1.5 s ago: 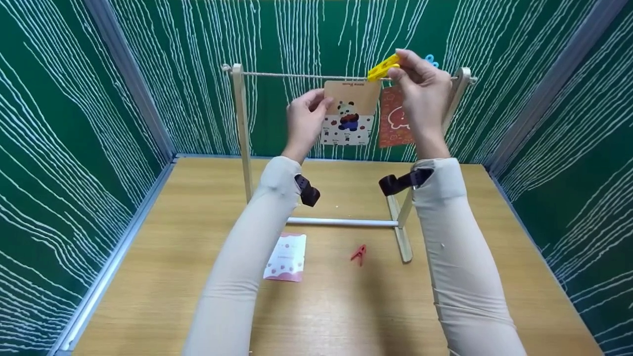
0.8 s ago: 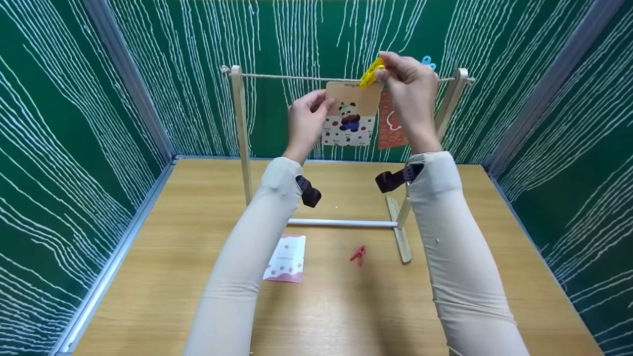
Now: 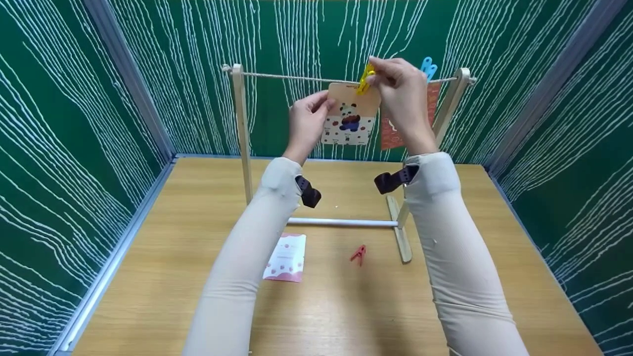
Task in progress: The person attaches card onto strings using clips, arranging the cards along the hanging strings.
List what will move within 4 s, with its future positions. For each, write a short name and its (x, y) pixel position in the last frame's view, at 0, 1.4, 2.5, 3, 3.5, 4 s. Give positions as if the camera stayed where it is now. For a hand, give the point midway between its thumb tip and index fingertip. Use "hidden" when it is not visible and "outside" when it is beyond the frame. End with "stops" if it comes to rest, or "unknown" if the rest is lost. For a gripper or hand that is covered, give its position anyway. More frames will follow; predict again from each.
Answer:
left hand: (348, 94) (325, 120) (302, 193) (295, 213) (289, 230) (288, 236)
right hand: (383, 64) (394, 96) (386, 185) (384, 208) (381, 229) (378, 242)

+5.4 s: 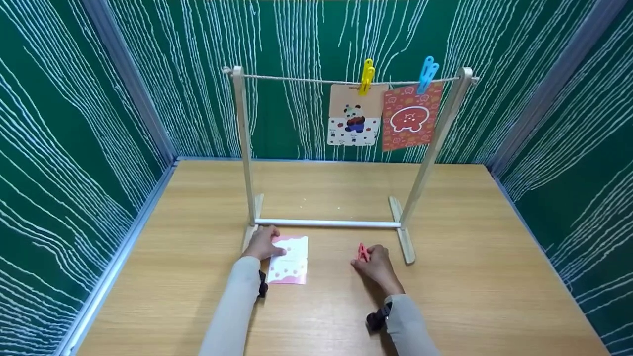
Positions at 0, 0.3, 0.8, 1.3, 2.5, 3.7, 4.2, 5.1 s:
pink and white card: (288, 259) (289, 258) (290, 258) (290, 258) (290, 224) (294, 164) (294, 141) (297, 119)
red clip: (363, 253) (364, 252) (364, 253) (363, 254) (358, 227) (334, 150) (333, 118) (325, 76)
left hand: (296, 243) (294, 243) (294, 242) (294, 241) (288, 203) (291, 147) (290, 123) (290, 97)
right hand: (374, 255) (375, 255) (376, 256) (375, 255) (375, 213) (350, 138) (351, 107) (344, 67)

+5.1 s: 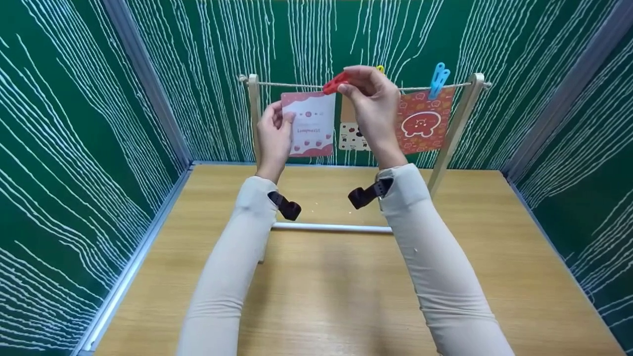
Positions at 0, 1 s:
red clip: (336, 83) (317, 86)
right hand: (355, 74) (332, 72)

